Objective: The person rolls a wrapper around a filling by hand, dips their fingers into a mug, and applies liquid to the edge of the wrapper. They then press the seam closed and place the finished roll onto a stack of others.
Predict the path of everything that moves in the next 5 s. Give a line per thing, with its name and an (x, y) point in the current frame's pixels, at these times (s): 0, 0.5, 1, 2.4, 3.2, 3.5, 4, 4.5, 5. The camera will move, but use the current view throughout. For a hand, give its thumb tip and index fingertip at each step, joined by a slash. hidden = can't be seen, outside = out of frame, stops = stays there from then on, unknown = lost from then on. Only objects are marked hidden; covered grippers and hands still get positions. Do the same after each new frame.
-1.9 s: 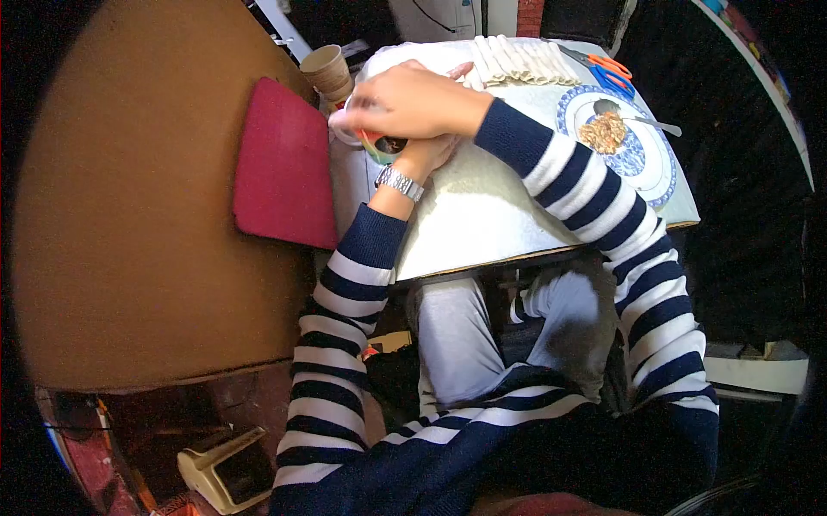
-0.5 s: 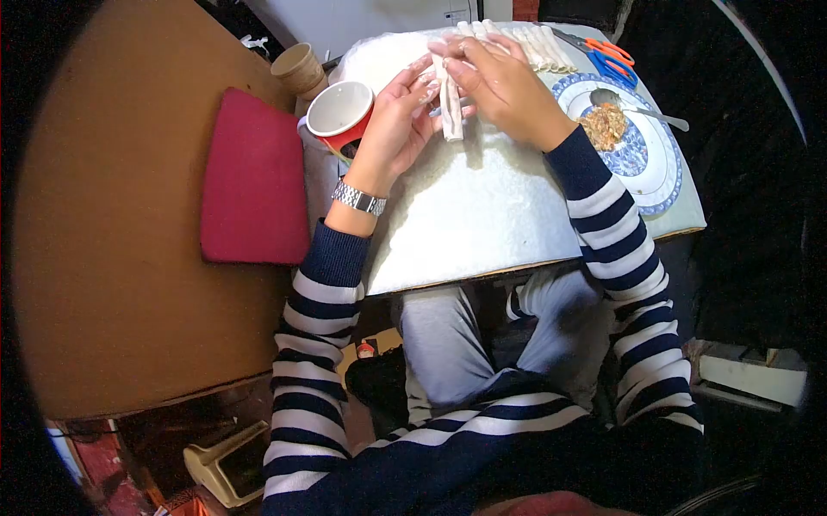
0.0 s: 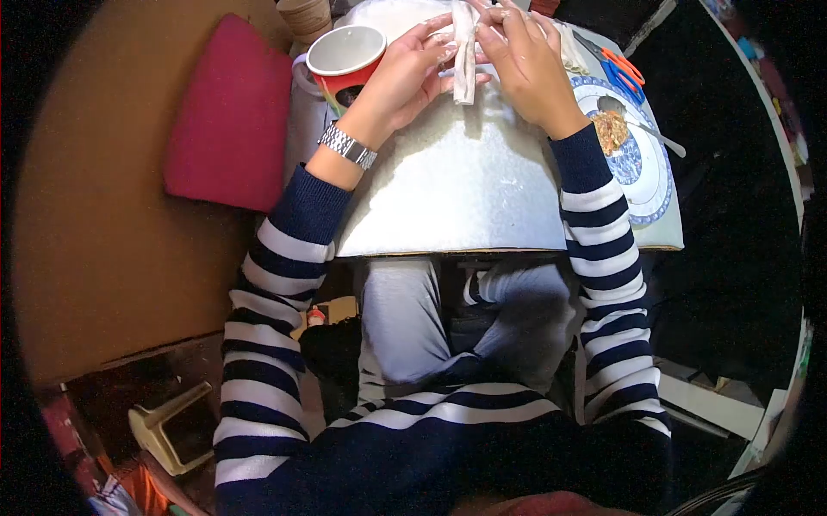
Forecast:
left hand: (452, 43)/(462, 18) (447, 41)/(455, 15) (441, 35)/(448, 14) (472, 53)/(485, 33) (452, 41)/(475, 33) (447, 41)/(475, 31) (470, 55)/(485, 38) (459, 65)/(469, 51) (472, 62)/(479, 48)
right hand: (484, 35)/(480, 10) (517, 20)/(491, 38) (506, 25)/(482, 43) (504, 42)/(474, 34) (521, 47)/(485, 45) (534, 48)/(487, 36) (518, 36)/(493, 36) (291, 121)/(356, 85) (278, 110)/(336, 93)

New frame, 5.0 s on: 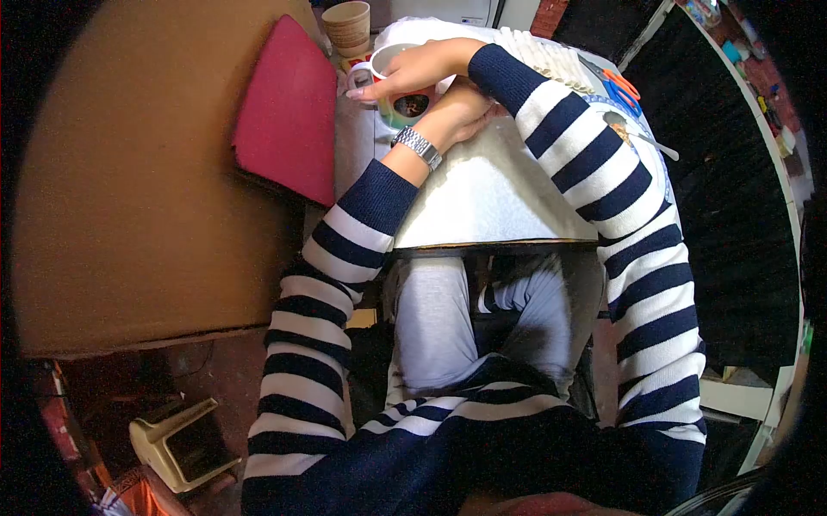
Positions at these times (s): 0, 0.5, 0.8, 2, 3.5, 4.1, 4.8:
left hand: (505, 82)/(508, 70) (495, 76)/(508, 70) (511, 88)/(511, 69) (508, 77)/(501, 57) (495, 66)/(513, 65) stops
right hand: (350, 106)/(388, 101) (357, 113)/(406, 94) (375, 127)/(409, 113) (372, 121)/(398, 111) (545, 9)/(505, 35) (533, 96)/(519, 90) (532, 118)/(518, 105)

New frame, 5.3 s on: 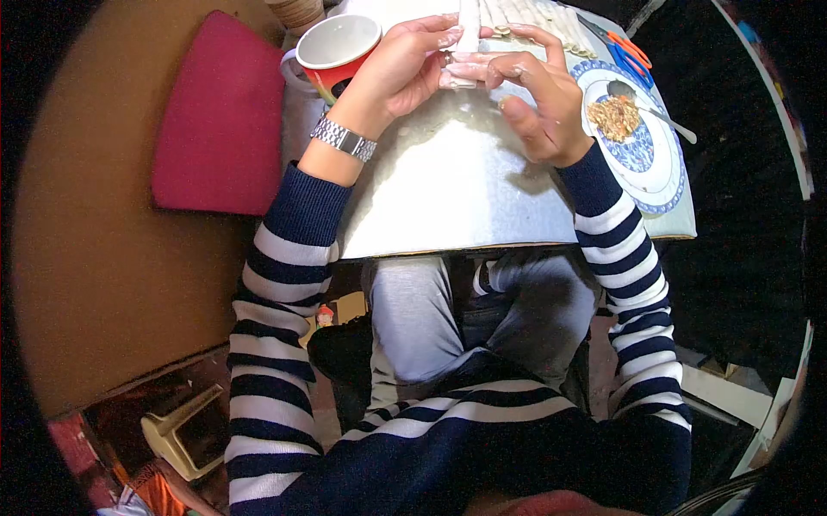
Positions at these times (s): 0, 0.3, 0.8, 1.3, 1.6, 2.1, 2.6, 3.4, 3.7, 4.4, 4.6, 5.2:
white spring roll: (467, 41) (469, 42) (472, 43) (478, 46) (475, 43) (478, 46) (475, 64) (485, 66) (486, 76) (487, 85) (488, 89) (488, 96)
left hand: (453, 31)/(474, 26) (459, 31)/(483, 26) (458, 33)/(483, 23) (457, 34)/(495, 20) (458, 34)/(471, 19) (467, 37)/(484, 21) (470, 32)/(492, 34) (478, 29)/(507, 41) (468, 22)/(510, 47) (475, 29)/(514, 59) (480, 33)/(516, 61) (490, 43)/(518, 57)
right hand: (497, 103)/(486, 75) (527, 101)/(510, 73) (526, 94)/(509, 69) (514, 81)/(505, 53) (512, 90)/(500, 67) (528, 99)/(498, 78) (528, 72)/(509, 42) (521, 22)/(513, 10) (513, 30)/(494, 37) (504, 34)/(487, 32) (507, 36)/(492, 33) (509, 42)/(498, 36)

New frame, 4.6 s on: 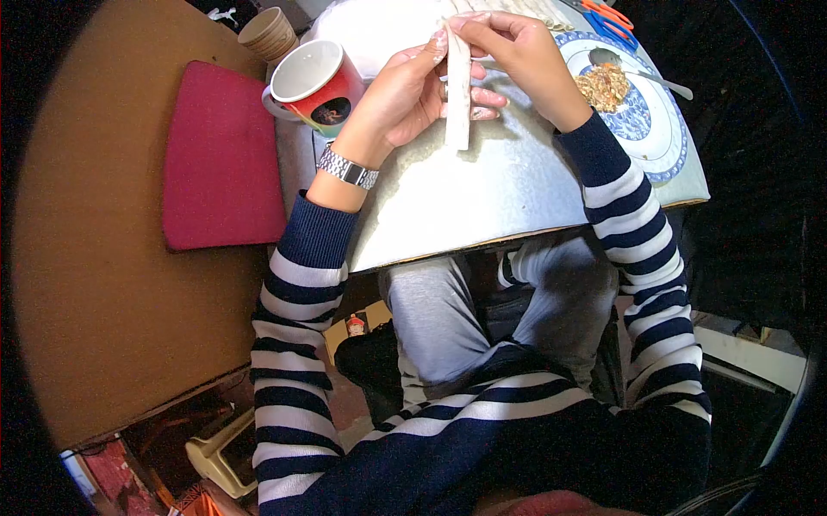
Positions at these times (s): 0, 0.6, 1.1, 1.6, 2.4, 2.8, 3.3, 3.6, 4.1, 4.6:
white spring roll: (457, 85) (460, 92) (464, 95) (465, 90) (459, 79) (458, 74) (458, 69) (458, 66) (468, 83) (460, 73)
red patterned mug with white interior: (317, 86) (317, 86) (317, 86) (317, 86) (317, 86) (317, 86) (316, 91) (339, 96) (356, 102) (330, 91)
left hand: (436, 32)/(479, 51) (447, 40)/(481, 47) (458, 47)/(482, 51) (452, 42)/(484, 47) (426, 29)/(459, 30) (424, 35)/(462, 31) (425, 43)/(461, 36) (438, 49)/(456, 42) (439, 53)/(465, 47) (437, 49)/(459, 40)
right hand: (463, 28)/(451, 28) (468, 34)/(459, 29) (463, 28)/(456, 31) (467, 31)/(462, 30) (451, 35)/(447, 26) (346, 76)/(340, 31) (332, 135)/(334, 100) (340, 145)/(356, 124) (346, 150)/(370, 138) (332, 135)/(336, 123)

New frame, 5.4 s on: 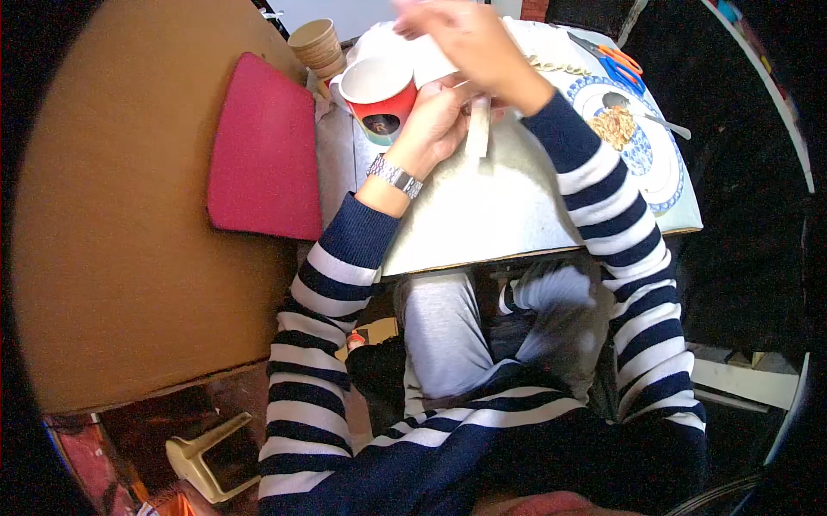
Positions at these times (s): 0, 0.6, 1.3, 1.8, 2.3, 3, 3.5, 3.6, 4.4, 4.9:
white spring roll: (479, 119) (473, 104) (471, 98) (471, 79) (473, 80) (470, 75) (468, 73) (464, 69) (461, 72) (473, 84)
left hand: (480, 81)/(484, 75) (465, 54)/(507, 68) (460, 64)/(489, 60) (464, 57)/(494, 45) (462, 59)/(490, 47) (457, 60)/(478, 44) (457, 54)/(486, 35) (451, 51)/(483, 30) (458, 50)/(478, 30) (467, 59)/(471, 32)
right hand: (417, 6)/(398, 25) (536, 65)/(498, 62) (509, 88)/(481, 53) (536, 75)/(505, 36) (521, 82)/(495, 44) (484, 129)/(459, 82) (467, 164)/(442, 117) (468, 165)/(443, 116) (524, 118)/(488, 62) (492, 92)/(489, 45)

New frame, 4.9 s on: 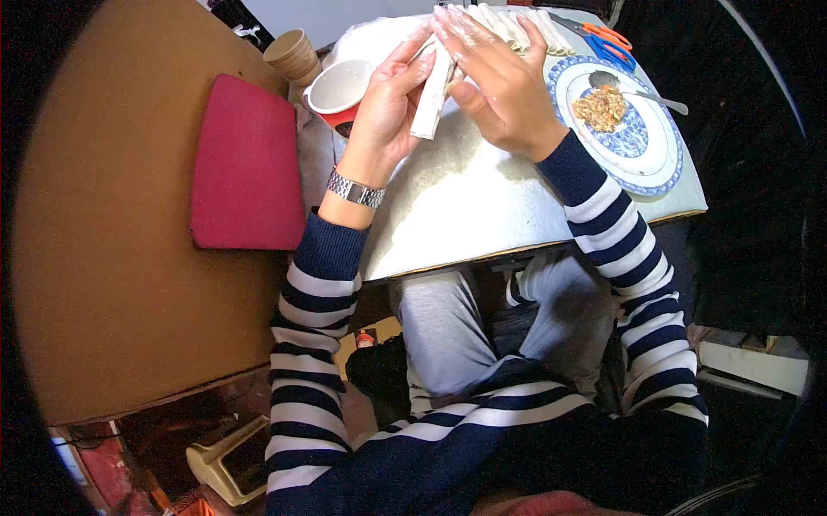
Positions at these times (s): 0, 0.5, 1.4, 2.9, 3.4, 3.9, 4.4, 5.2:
white spring roll: (435, 80) (438, 80) (447, 79) (456, 86) (435, 79) (435, 77) (433, 77) (428, 76)
left hand: (427, 55)/(432, 26) (429, 64)/(426, 25) (438, 58)/(446, 23) (451, 64)/(460, 29) (426, 52)/(437, 23) stops
right hand: (448, 87)/(447, 37) (441, 76)/(448, 19) (487, 34)/(472, 31) (487, 36)/(497, 23) (472, 54)/(451, 30) (498, 41)/(455, 34) (504, 34)/outside (488, 34)/(450, 11)

